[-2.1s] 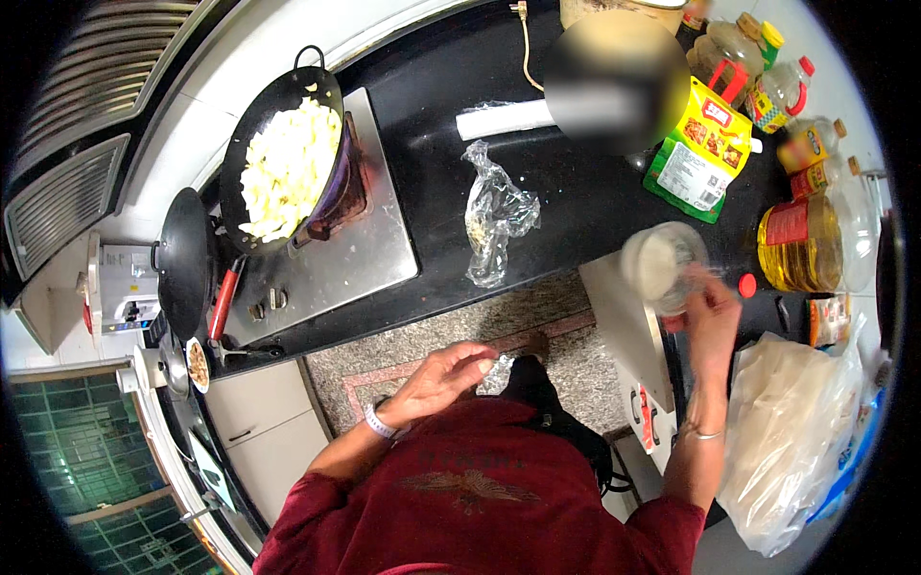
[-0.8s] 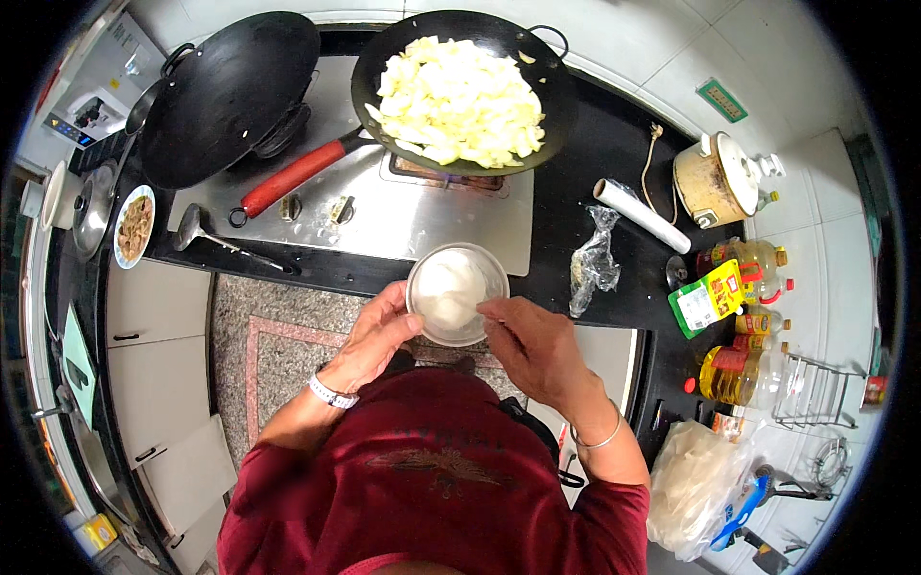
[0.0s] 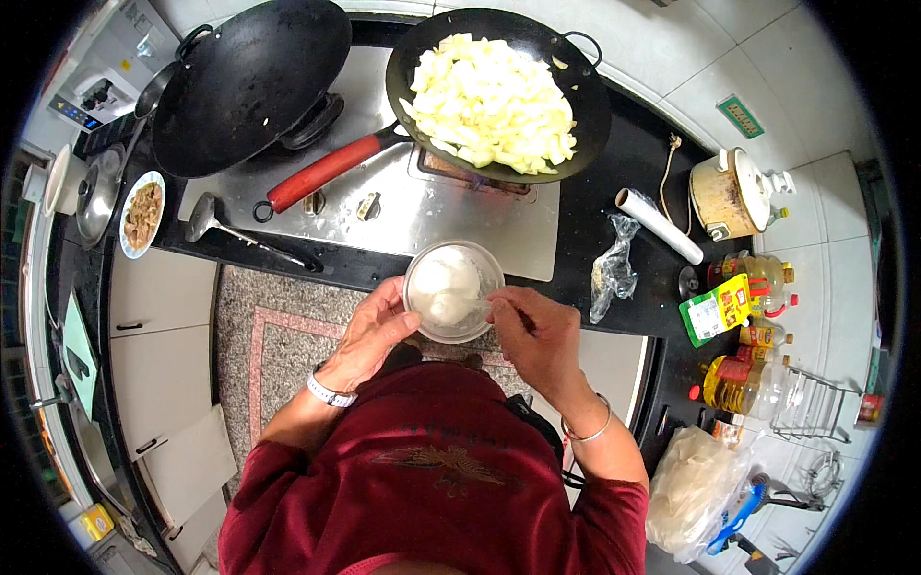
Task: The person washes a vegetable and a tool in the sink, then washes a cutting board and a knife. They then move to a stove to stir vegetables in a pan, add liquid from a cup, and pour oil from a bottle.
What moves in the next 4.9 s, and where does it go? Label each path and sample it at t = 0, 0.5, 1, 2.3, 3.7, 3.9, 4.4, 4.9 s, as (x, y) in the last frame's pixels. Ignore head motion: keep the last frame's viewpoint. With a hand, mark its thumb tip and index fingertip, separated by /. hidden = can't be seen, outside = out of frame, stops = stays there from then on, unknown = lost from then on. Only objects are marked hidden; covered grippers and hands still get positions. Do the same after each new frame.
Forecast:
clear round salt container: (453, 292) (455, 292) (422, 283) (400, 277) (581, 345) (579, 343) (590, 322) (628, 330)
small clear plastic spoon: (465, 306) (481, 286) (569, 130) (579, 88) (597, 350) (595, 347) (605, 330) (644, 342)
clear round lid with knob: (688, 283) (688, 283) hidden hidden hidden hidden (677, 269) (711, 300)
left hand: (419, 317)/(426, 283) (419, 314)/(428, 287) (389, 305)/(399, 287) (367, 297)/(377, 274) (570, 354)/(567, 336) (568, 353)/(565, 337) (578, 327)/(576, 313) (617, 328)/(615, 322)
right hand: (499, 309)/(495, 301) (524, 270)/(514, 277) (620, 118)/(611, 126) (593, 66)/(591, 76) (677, 280)/(682, 277) (671, 272)/(669, 271) (672, 272)/(672, 268) (702, 306)/(698, 303)

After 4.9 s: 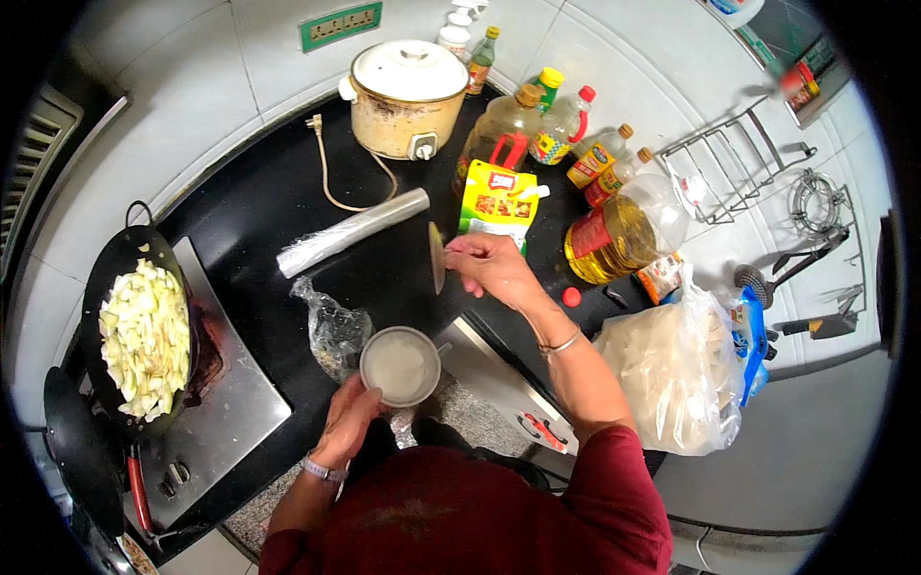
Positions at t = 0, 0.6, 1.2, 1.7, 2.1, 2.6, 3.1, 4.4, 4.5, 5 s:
clear round salt container: (400, 367) (520, 327) (521, 307) (519, 307) (523, 309) (532, 307) (538, 307) (541, 298) stops
small clear plastic spoon: (432, 355) (529, 331) hidden hidden hidden hidden hidden hidden hidden hidden
clear round lid with knob: (437, 259) (576, 297) (537, 302) (533, 301) (539, 301) (538, 303) (544, 304) (545, 295) stops
left hand: (378, 388)/(385, 369) (493, 341)/(496, 340) (501, 321)/(495, 318) (495, 321)/(492, 316) (495, 322)/(484, 319) (503, 313)/(498, 288) (502, 312)/(503, 284) (532, 323)/(519, 279) stops
right hand: (451, 260)/(449, 257) (576, 304)/(574, 293) (538, 312)/(529, 296) (537, 315)/(527, 299) (556, 313)/(543, 292) (556, 325)/(557, 315) (557, 317)/(563, 295) (709, 562)/(752, 557) (710, 560)/(758, 552) (703, 569)/(770, 547)

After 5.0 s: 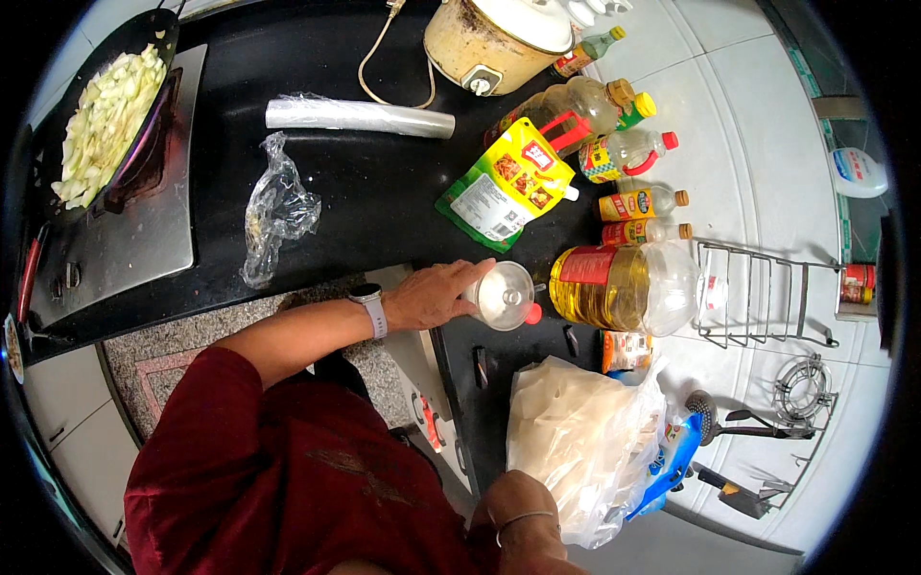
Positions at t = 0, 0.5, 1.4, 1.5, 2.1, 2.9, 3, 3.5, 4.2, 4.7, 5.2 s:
left hand: (478, 311)/(488, 262) (475, 310)/(484, 263) (475, 309)/(482, 256) (474, 309)/(482, 256) (460, 300)/(476, 242) (515, 323)/(533, 302) (512, 318)/(530, 303) (500, 300)/(495, 299) (488, 293)/(496, 314) (475, 296)/(475, 316) (382, 281)/(380, 293)
right hand: outside outside outside outside (583, 342)/(587, 327) (548, 321)/(546, 298) (545, 320)/(541, 295) (528, 320)/(528, 295) (531, 361)/(530, 342) (505, 345)/(504, 326) (481, 344)/(479, 328)

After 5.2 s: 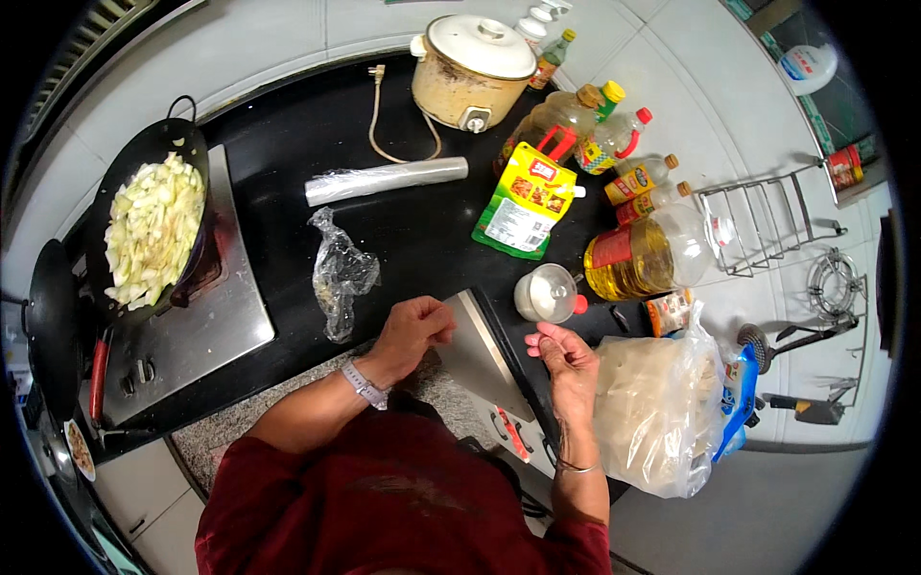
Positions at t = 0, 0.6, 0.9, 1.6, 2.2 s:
left hand: (450, 310)/(451, 320) (379, 311)/(379, 314) (365, 312)/(371, 322) (378, 325)/(378, 328) (309, 404)/(315, 407)
right hand: (545, 338)/(540, 326) (501, 338)/(493, 326) (517, 345)/(513, 338) (514, 318)/(512, 308) (410, 370)/(403, 360)

